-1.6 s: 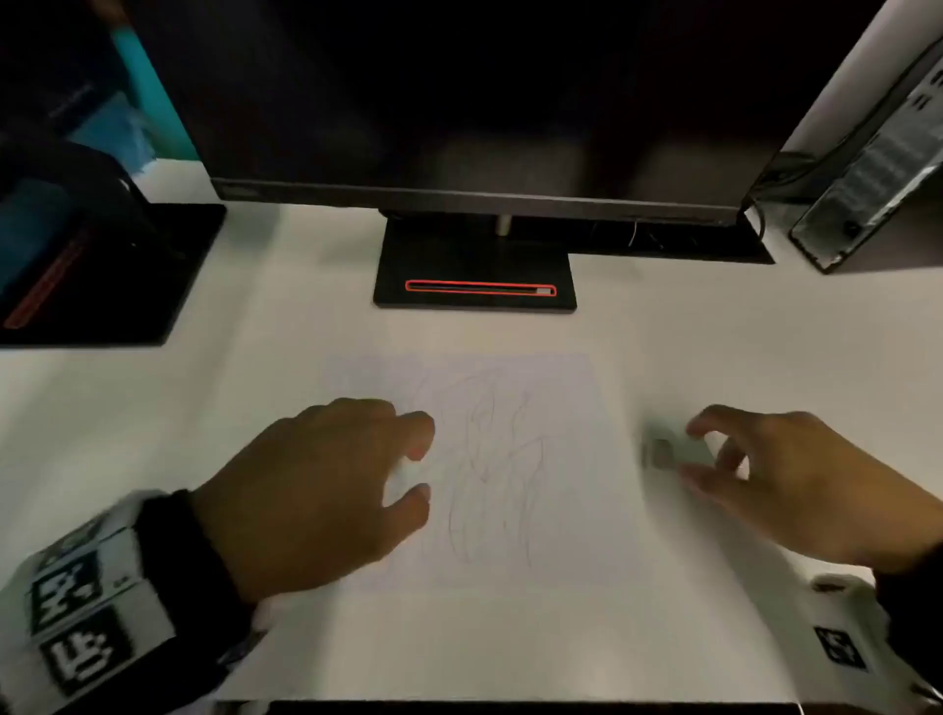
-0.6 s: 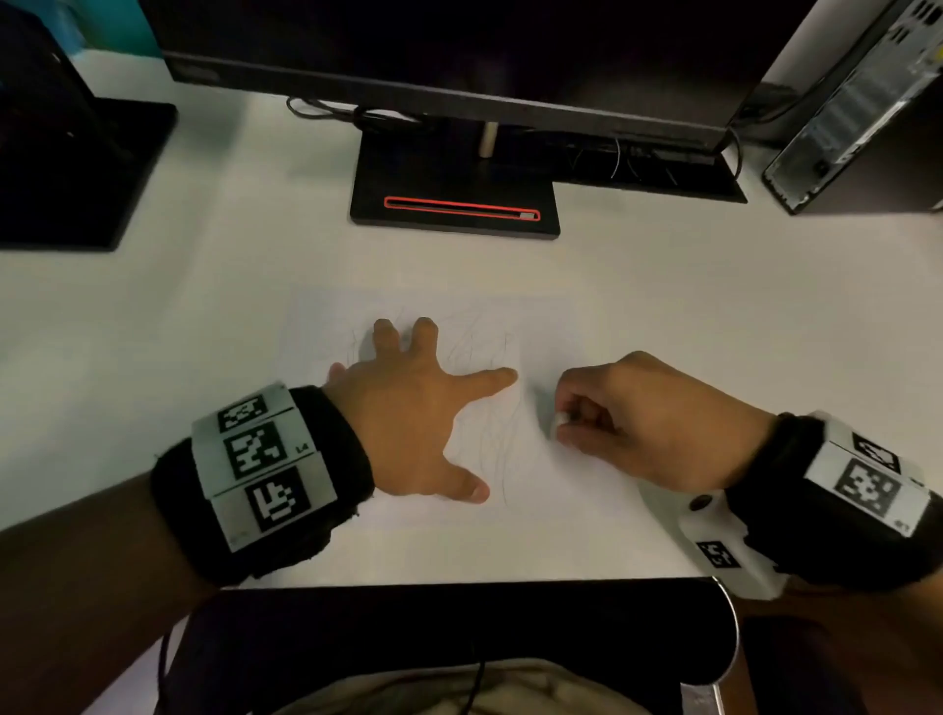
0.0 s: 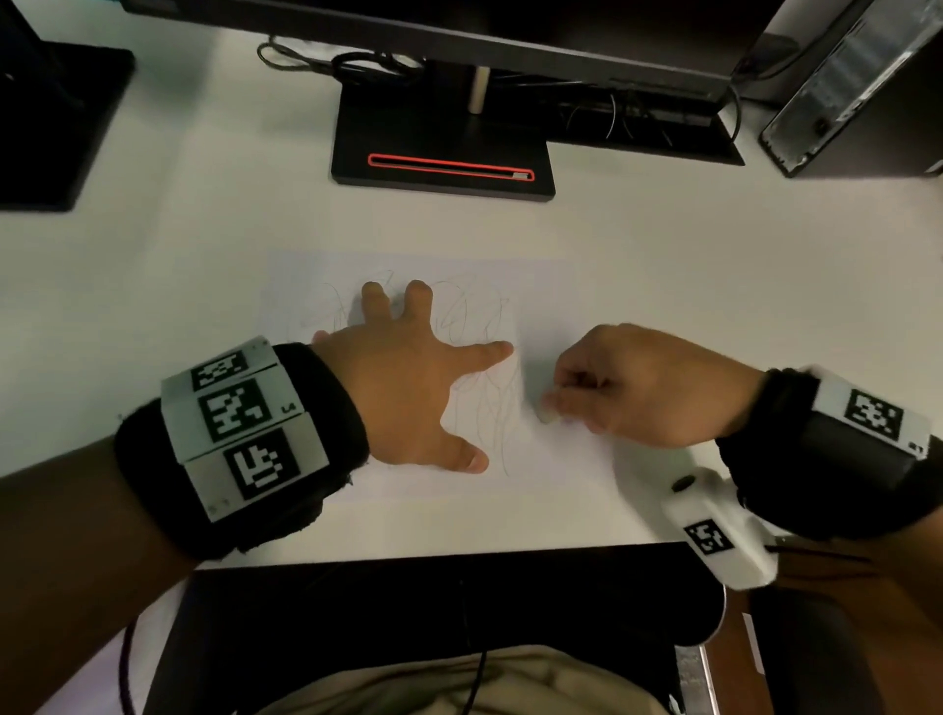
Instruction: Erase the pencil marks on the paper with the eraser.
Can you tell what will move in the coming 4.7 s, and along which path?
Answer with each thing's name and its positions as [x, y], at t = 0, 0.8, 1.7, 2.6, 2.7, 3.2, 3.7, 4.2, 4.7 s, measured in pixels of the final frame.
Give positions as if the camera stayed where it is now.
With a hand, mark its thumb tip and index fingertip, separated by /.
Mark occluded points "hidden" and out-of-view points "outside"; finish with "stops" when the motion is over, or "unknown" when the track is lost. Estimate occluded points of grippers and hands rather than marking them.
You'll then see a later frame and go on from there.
small white eraser: [547, 413] [555, 409] [526, 422] [546, 428] [532, 459] [522, 475] [512, 468] [513, 464] [517, 444]
right hand: [543, 390]/[582, 408] [546, 392]/[609, 407] [526, 396]/[584, 413] [536, 416]/[594, 438] [525, 436]/[578, 456] [516, 448]/[566, 468] [506, 444]/[557, 462] [505, 438]/[558, 458] [506, 425]/[557, 445]

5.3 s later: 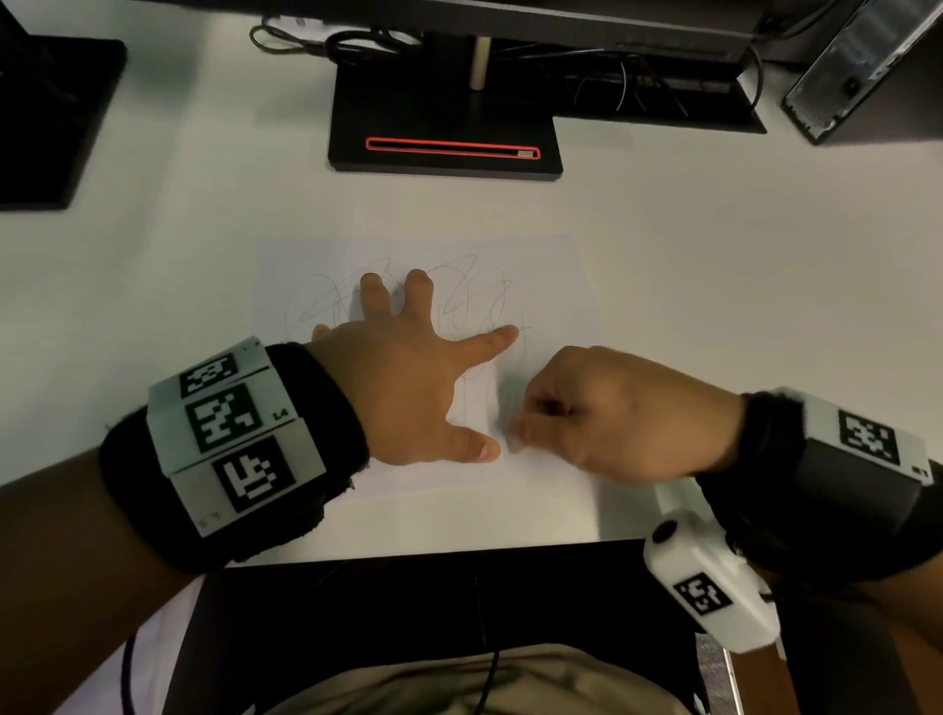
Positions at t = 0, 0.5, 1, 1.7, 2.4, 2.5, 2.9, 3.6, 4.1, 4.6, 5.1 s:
small white eraser: [516, 442] [533, 413] [540, 376] [519, 388] [529, 355] [518, 378] [543, 328] [522, 343] [519, 344] [509, 340] [513, 330]
left hand: [497, 448]/[509, 321] [498, 446]/[509, 320] [500, 444]/[509, 320] [498, 446]/[510, 321] [499, 446]/[510, 321] [497, 446]/[508, 322] [497, 448]/[486, 297] [497, 447]/[472, 301] stops
right hand: [513, 413]/[570, 433] [526, 394]/[584, 413] [523, 358]/[583, 378] [514, 363]/[572, 382] [514, 336]/[569, 361] [506, 350]/[559, 375] [527, 317]/[575, 340] [515, 318]/[558, 339] [513, 315]/[560, 338] [501, 309]/[553, 328] [498, 305]/[554, 326]

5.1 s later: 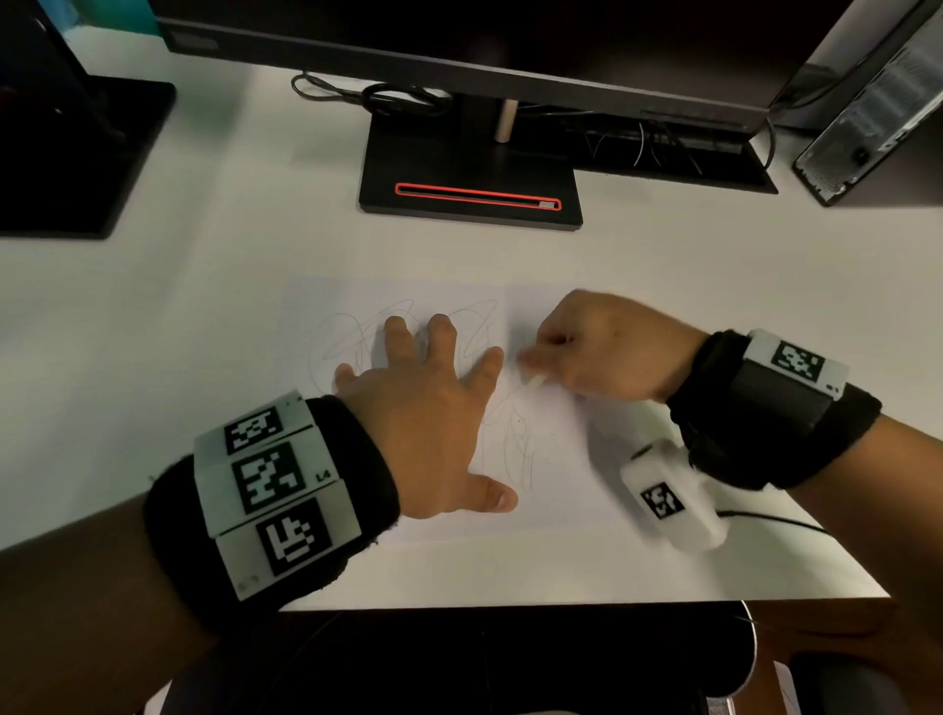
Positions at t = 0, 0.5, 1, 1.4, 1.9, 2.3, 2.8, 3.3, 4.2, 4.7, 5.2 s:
small white eraser: [533, 377] [543, 367] [541, 339] [523, 358] [538, 329] [532, 333] [537, 344] [553, 354] [557, 353] [553, 359] [538, 344]
left hand: [512, 496]/[492, 347] [512, 494]/[491, 347] [514, 496]/[491, 347] [513, 494]/[469, 343] [513, 496]/[469, 342] [513, 497]/[468, 344] [512, 496]/[470, 342] [514, 496]/[470, 341] [479, 462]/[473, 320] stops
right hand: [519, 351]/[575, 376] [527, 346]/[578, 372] [527, 325]/[569, 348] [517, 329]/[562, 354] [528, 305]/[563, 338] [526, 309]/[564, 336] [531, 317]/[574, 341] [545, 331]/[590, 354] [547, 322]/[581, 352] [541, 335]/[581, 359] [527, 316]/[572, 341]

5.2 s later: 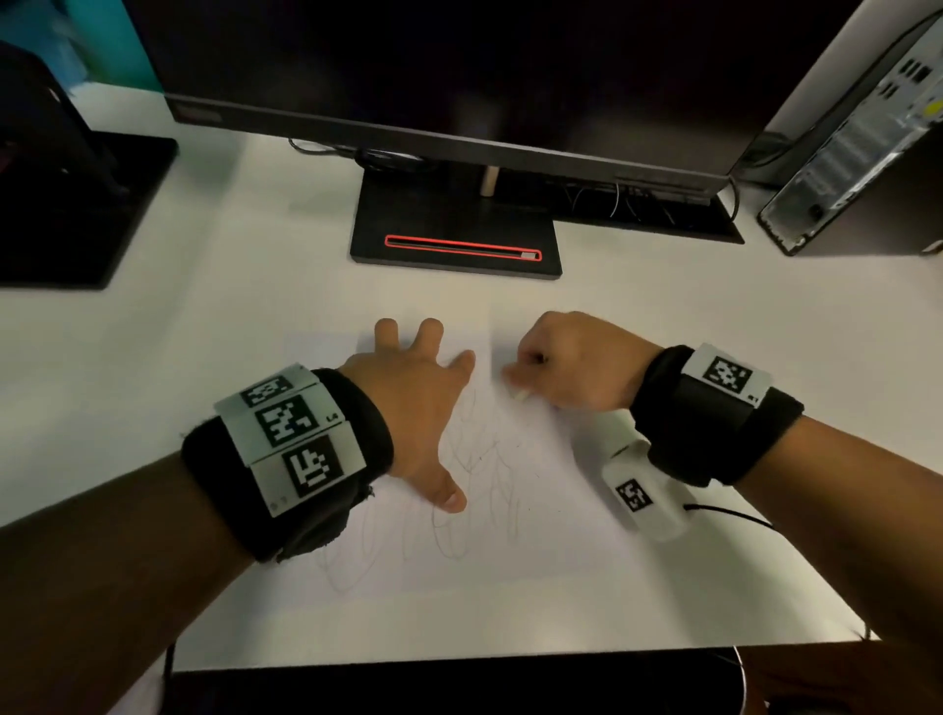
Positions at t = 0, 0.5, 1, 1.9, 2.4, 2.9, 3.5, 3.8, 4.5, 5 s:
small white eraser: [519, 392] [511, 375] [513, 360] [494, 388] [510, 386] [514, 402] [514, 412] [511, 419] [505, 419] [497, 463]
left hand: [457, 508]/[460, 364] [455, 507]/[446, 368] [456, 510]/[437, 375] [454, 508]/[435, 374] [455, 509]/[434, 373] [455, 510]/[434, 372] [454, 507]/[436, 371] [456, 509]/[435, 373] [456, 508]/[438, 371] [455, 506]/[457, 364]
right hand: [508, 365]/[550, 390] [499, 354]/[538, 381] [497, 340]/[532, 366] [483, 357]/[528, 382] [495, 364]/[538, 391] [493, 378]/[536, 408] [495, 387]/[534, 413] [494, 392]/[537, 417] [484, 392]/[533, 421] [480, 435]/[524, 458]

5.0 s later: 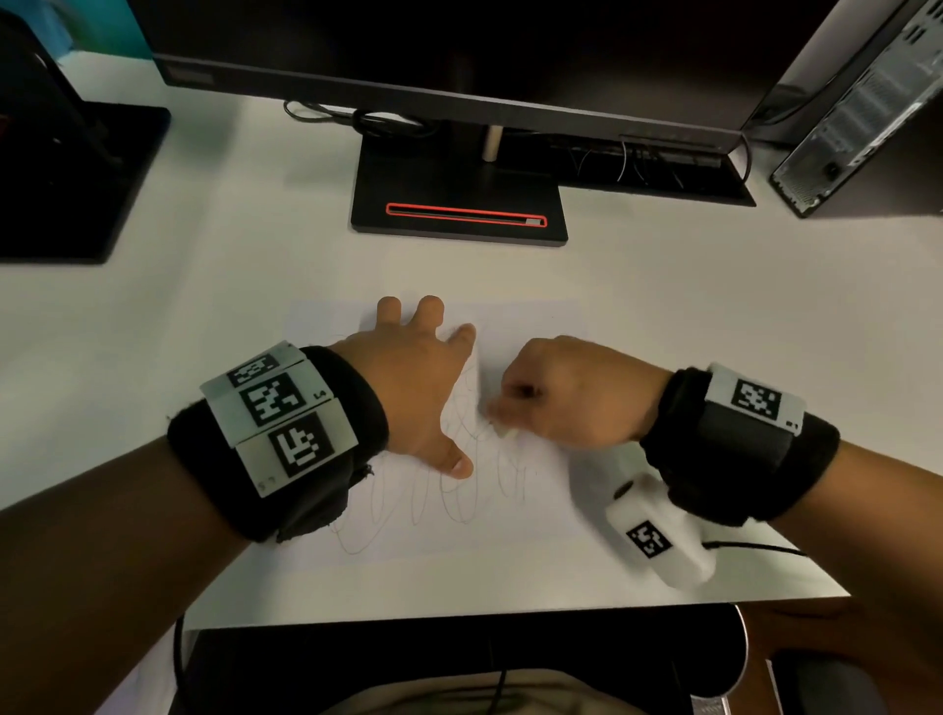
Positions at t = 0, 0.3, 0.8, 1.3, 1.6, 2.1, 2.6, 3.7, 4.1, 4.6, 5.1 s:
small white eraser: [504, 429] [514, 429] [515, 437] [531, 432] [527, 452] [535, 450] [533, 460] [541, 482] [516, 523] [504, 492] [519, 450]
right hand: [486, 401]/[530, 424] [496, 399]/[542, 424] [500, 407]/[549, 429] [513, 406]/[564, 429] [508, 421]/[559, 444] [510, 426]/[560, 446] [514, 434]/[560, 454] [517, 453]/[568, 470] [499, 486]/[546, 502] [491, 461]/[544, 480] [493, 423]/[538, 452]

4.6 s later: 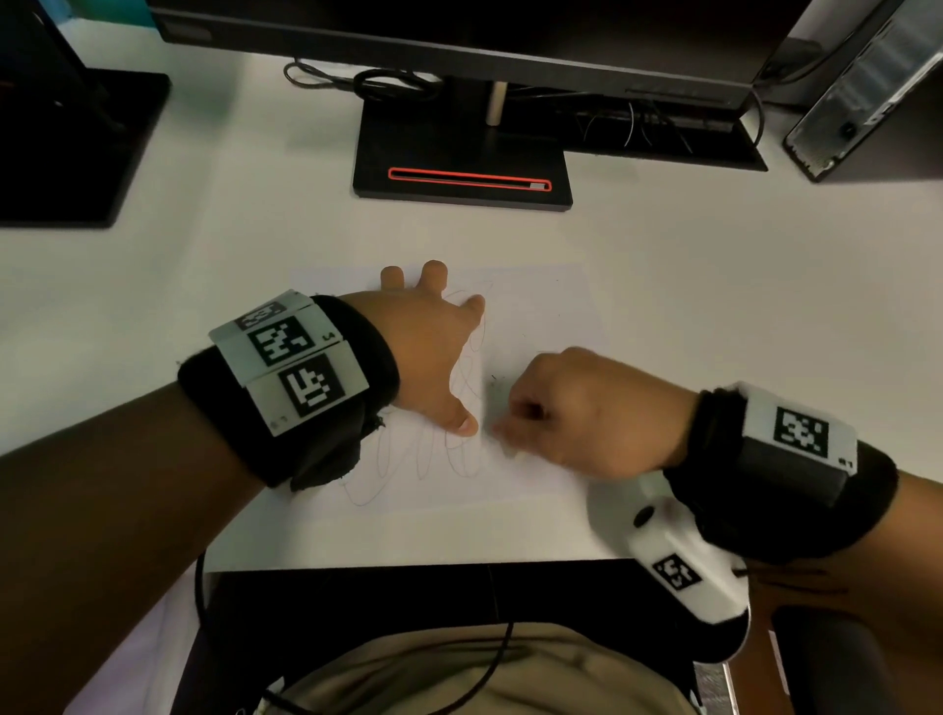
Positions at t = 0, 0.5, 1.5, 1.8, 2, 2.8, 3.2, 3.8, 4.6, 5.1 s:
small white eraser: [507, 448] [522, 408] [525, 402] [535, 420] [537, 445] [530, 429] [616, 377] [582, 361] [623, 303] [710, 258]
white paper sheet with pencil scribbles: [443, 382] [443, 381] [443, 384] [443, 382] [443, 382] [449, 390] [472, 396] [477, 418] [478, 417] [466, 413]
left hand: [468, 430]/[468, 306] [465, 431]/[467, 305] [466, 431]/[471, 303] [466, 432]/[468, 305] [467, 431]/[469, 306] [451, 459]/[457, 312] [475, 466]/[471, 311] [454, 502]/[477, 314] [457, 501]/[467, 310] [456, 505]/[484, 327]
right hand: [494, 418]/[546, 437] [496, 381]/[541, 410] [500, 378]/[554, 401] [514, 398]/[561, 418] [517, 419]/[572, 433] [528, 402]/[512, 435] [624, 358]/[580, 373] [573, 345]/[532, 388] [619, 294]/[613, 324] [711, 253]/[699, 277]

